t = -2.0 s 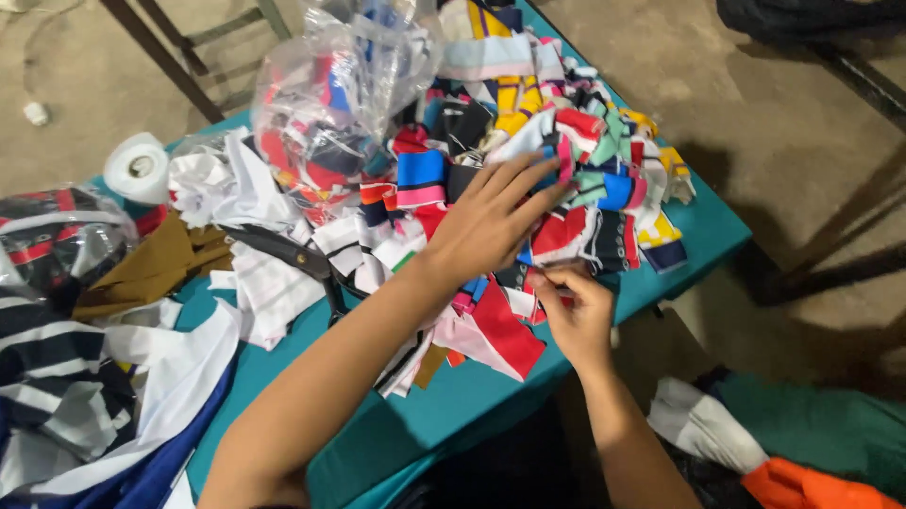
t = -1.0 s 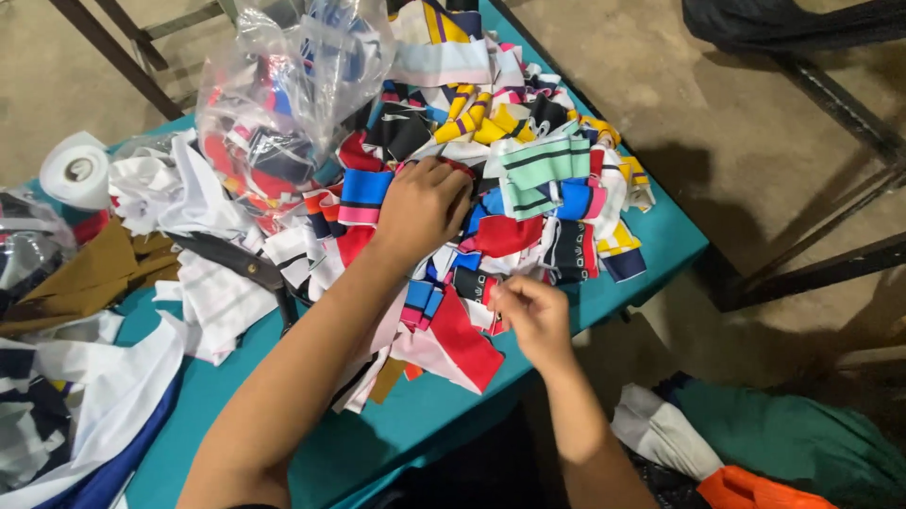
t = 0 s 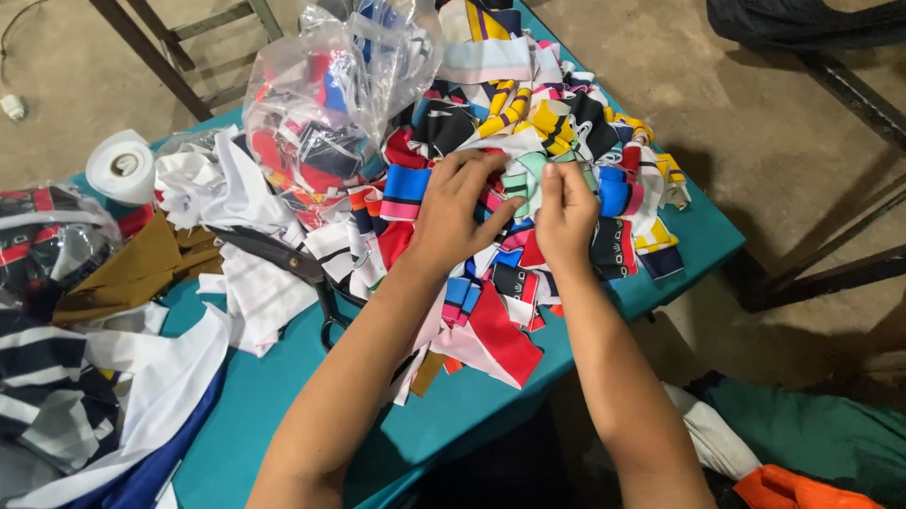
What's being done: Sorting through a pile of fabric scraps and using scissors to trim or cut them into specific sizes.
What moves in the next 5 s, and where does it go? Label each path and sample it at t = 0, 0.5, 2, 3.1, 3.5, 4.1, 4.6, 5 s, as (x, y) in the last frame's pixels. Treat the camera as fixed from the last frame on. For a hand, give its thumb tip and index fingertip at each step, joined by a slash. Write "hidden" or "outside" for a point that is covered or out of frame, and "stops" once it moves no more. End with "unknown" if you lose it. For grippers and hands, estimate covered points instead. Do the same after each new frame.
mint green and white striped fabric strip: (538, 181) (515, 176) (258, 349) (260, 352) (258, 346) (261, 347) (261, 329) (265, 341)
left hand: (518, 199)/(508, 163) (489, 190)/(481, 173) (236, 346)/(229, 324) (203, 338)/(213, 329) (208, 331)/(206, 322) (213, 338)/(213, 330) (219, 333)/(216, 328) (205, 333)/(212, 324)
right hand: (552, 168)/(536, 180) (551, 171)/(530, 175) (269, 324)/(258, 314) (266, 336)/(253, 323) (265, 325)/(267, 324) (262, 313)/(258, 317) (270, 277)/(268, 276) (303, 246)/(282, 233)

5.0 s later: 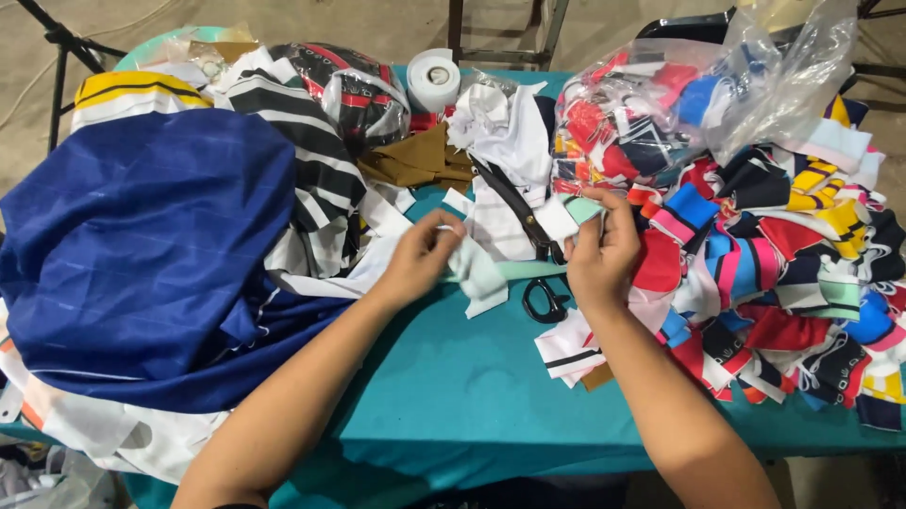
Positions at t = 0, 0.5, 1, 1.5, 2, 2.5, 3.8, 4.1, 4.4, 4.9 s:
mint green and white striped fabric strip: (498, 269) (502, 264) (497, 278) (487, 289) (478, 291) (482, 293) (484, 288) (484, 289) (484, 289) (492, 294)
left hand: (457, 235)/(466, 232) (455, 245)/(467, 218) (462, 237)/(469, 230) (470, 247)/(452, 206) (474, 261)/(454, 240) (448, 246)/(441, 238) (443, 230)/(433, 216) (412, 229)/(409, 203) (446, 245)/(436, 238) (471, 256)/(473, 254)
right hand: (590, 212)/(582, 193) (561, 227)/(551, 206) (577, 216)/(567, 195) (559, 217)/(541, 206) (553, 218)/(537, 204) (561, 217)/(550, 205) (549, 225)/(535, 218) (548, 226)/(534, 219) (544, 228)/(530, 221) (532, 228)/(518, 224)

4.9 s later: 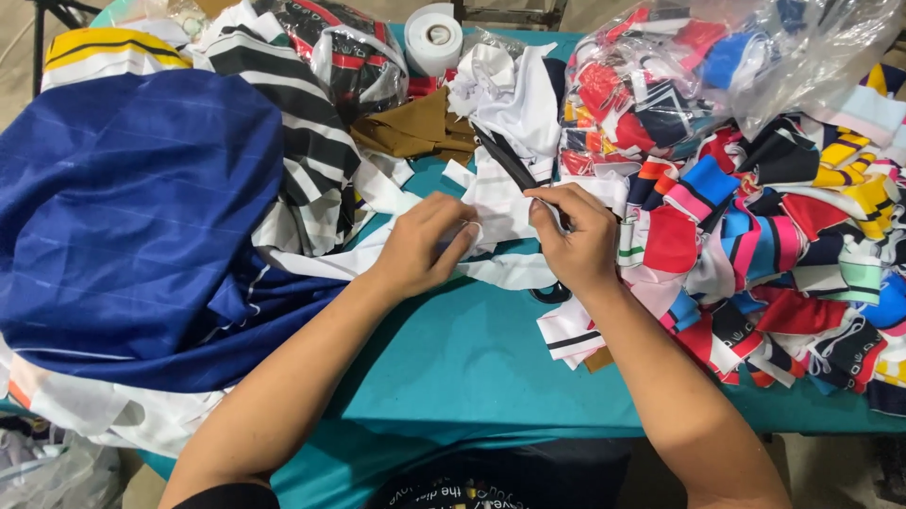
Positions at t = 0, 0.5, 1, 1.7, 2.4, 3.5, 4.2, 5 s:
mint green and white striped fabric strip: (495, 269) (493, 261) (515, 259) (508, 261) (508, 258) (496, 244) stops
left hand: (474, 228)/(476, 226) (429, 195)/(405, 176) (441, 208)/(435, 193) (465, 251)/(477, 233) (474, 248)/(482, 241) (443, 222)/(459, 213) (468, 236)/(476, 231) (466, 236)/(480, 236)
right hand: (540, 199)/(525, 195) (550, 202)/(534, 194) (636, 187)/(623, 168) (584, 190)/(558, 187) (551, 198)/(534, 200) (524, 214)/(515, 216) (520, 223)/(502, 219) (539, 210)/(520, 201)

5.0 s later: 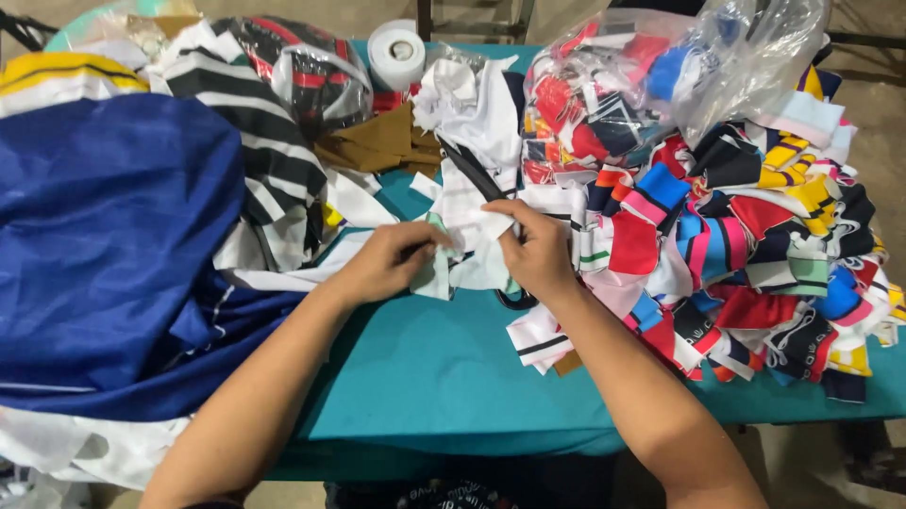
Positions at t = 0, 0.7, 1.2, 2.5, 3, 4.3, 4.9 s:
left hand: (435, 248)/(449, 248) (430, 261)/(442, 218) (438, 228)/(440, 246) (448, 253)/(462, 223) (435, 235)/(460, 234) (442, 237)/(457, 242) (437, 216)/(430, 257)
right hand: (506, 220)/(487, 212) (490, 231)/(484, 236) (486, 217)/(481, 215) (505, 203)/(507, 182) (496, 226)/(481, 182) (476, 215)/(476, 213) (473, 233)/(470, 228)

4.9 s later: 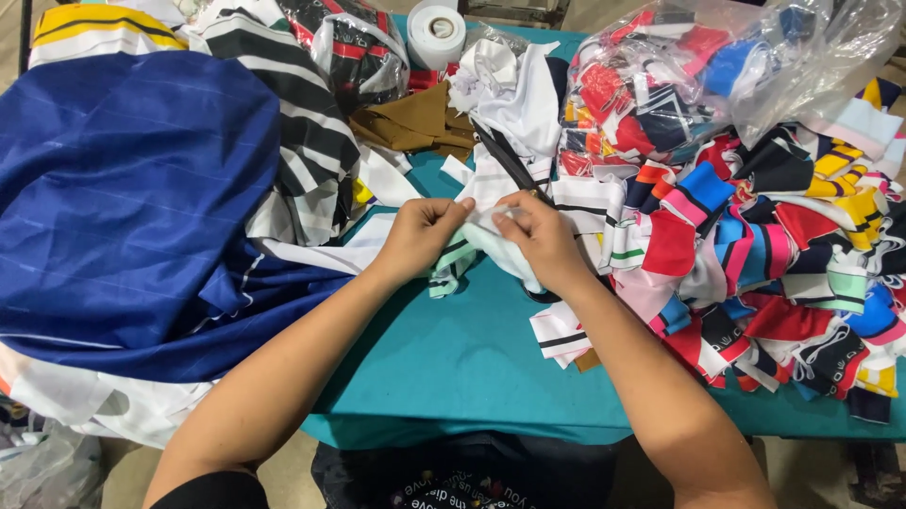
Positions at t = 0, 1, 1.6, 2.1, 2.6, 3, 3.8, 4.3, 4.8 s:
mint green and white striped fabric strip: (483, 247) (490, 270) (490, 280) (490, 278) stops
left hand: (466, 199)/(456, 240) (403, 171)/(426, 152) (422, 188)/(431, 147) (427, 180)/(449, 184) (438, 203)/(438, 148) (454, 215)/(463, 178) (463, 224)/(468, 213) (467, 228)/(472, 220) (466, 226)/(472, 220)
right hand: (501, 220)/(497, 215) (541, 259)/(529, 261) (526, 210)/(527, 203) (591, 184)/(591, 181) (523, 209)/(520, 207) (518, 214)/(513, 204) (512, 220)/(507, 212) (509, 221)/(506, 220) (508, 223)/(503, 222)

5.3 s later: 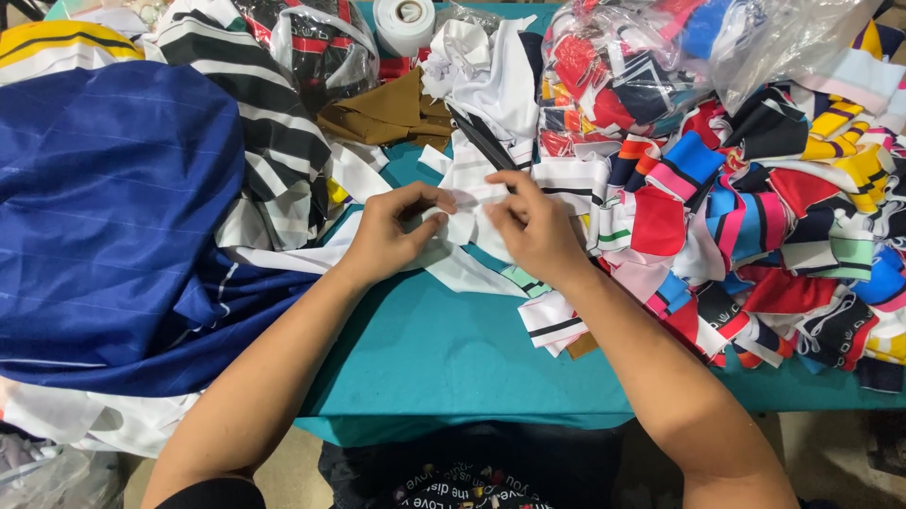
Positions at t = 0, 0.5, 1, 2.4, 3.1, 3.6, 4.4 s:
left hand: (445, 213)/(455, 202) (444, 226)/(456, 202) (441, 227)/(445, 214) (447, 227)/(440, 222) (440, 200)/(432, 222) (454, 226)/(444, 216) (458, 219)/(471, 216)
right hand: (495, 208)/(489, 188) (475, 231)/(464, 222) (480, 224)/(473, 208) (482, 218)/(479, 220) (491, 227)/(484, 223) (481, 216)/(479, 209) (473, 224)/(480, 208)

